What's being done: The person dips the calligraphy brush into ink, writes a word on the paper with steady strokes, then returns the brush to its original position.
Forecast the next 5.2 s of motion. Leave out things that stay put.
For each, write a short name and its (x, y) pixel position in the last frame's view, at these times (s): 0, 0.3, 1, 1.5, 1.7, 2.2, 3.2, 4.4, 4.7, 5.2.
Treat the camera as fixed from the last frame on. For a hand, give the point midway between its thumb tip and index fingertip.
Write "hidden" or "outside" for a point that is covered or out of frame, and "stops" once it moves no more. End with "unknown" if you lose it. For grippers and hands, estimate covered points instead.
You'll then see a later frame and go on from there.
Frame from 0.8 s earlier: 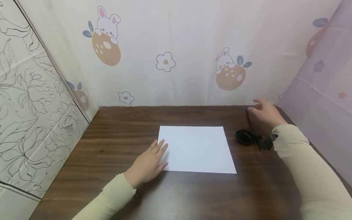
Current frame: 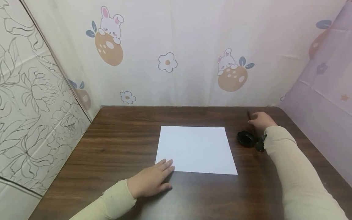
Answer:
dark calligraphy brush: (254, 129) (252, 128) (251, 128) (251, 123) (252, 121) (258, 110) (262, 97) (256, 110) stops
right hand: (258, 119) (258, 122) (260, 129) (259, 123) (260, 118) (265, 106) (270, 96) (262, 111) stops

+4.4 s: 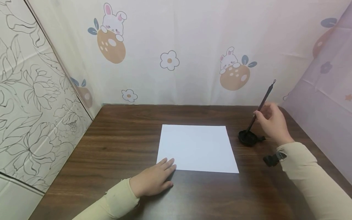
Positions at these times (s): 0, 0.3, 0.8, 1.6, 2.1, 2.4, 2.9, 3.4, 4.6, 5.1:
dark calligraphy brush: (260, 109) (261, 109) (261, 108) (257, 97) (235, 91) (220, 92) (197, 97) (182, 103) (171, 113) (170, 116)
right hand: (265, 110) (266, 111) (265, 112) (260, 99) (236, 93) (223, 96) (200, 99) (185, 105) (175, 115) (173, 117)

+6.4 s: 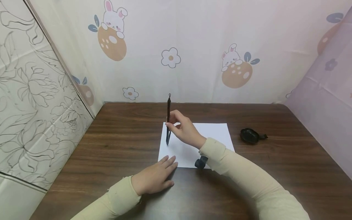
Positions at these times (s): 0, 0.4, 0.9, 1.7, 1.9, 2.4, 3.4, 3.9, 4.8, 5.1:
dark calligraphy brush: (168, 120) (176, 109) (177, 112) (178, 115) (178, 116) (178, 117) (180, 114) (180, 112) (182, 109) (183, 108)
right hand: (171, 122) (178, 112) (180, 113) (180, 116) (180, 117) (182, 118) (183, 115) (184, 112) (185, 109) (186, 108)

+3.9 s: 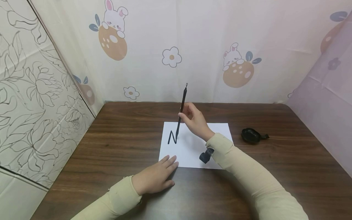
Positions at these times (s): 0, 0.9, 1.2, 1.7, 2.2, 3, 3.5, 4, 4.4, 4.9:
dark calligraphy brush: (181, 112) (183, 109) (184, 107) (185, 109) (185, 111) (185, 114) (186, 116) (187, 116) (188, 115) (188, 114)
right hand: (185, 112) (186, 108) (187, 108) (188, 111) (188, 113) (188, 116) (189, 117) (190, 117) (191, 116) (192, 114)

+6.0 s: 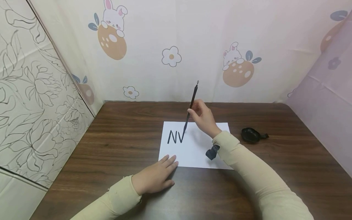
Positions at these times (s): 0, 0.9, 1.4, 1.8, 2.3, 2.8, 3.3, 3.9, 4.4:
dark calligraphy brush: (190, 108) (191, 109) (190, 111) (190, 113) (191, 115) (191, 117) (191, 119) (194, 115) (201, 108)
right hand: (195, 108) (195, 110) (194, 113) (194, 115) (194, 117) (194, 120) (194, 121) (197, 117) (204, 110)

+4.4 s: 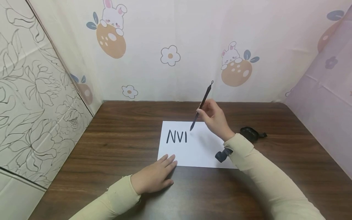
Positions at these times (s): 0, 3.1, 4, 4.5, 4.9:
dark calligraphy brush: (201, 106) (203, 107) (202, 111) (198, 114) (195, 116)
right hand: (204, 109) (206, 109) (206, 113) (203, 116) (199, 118)

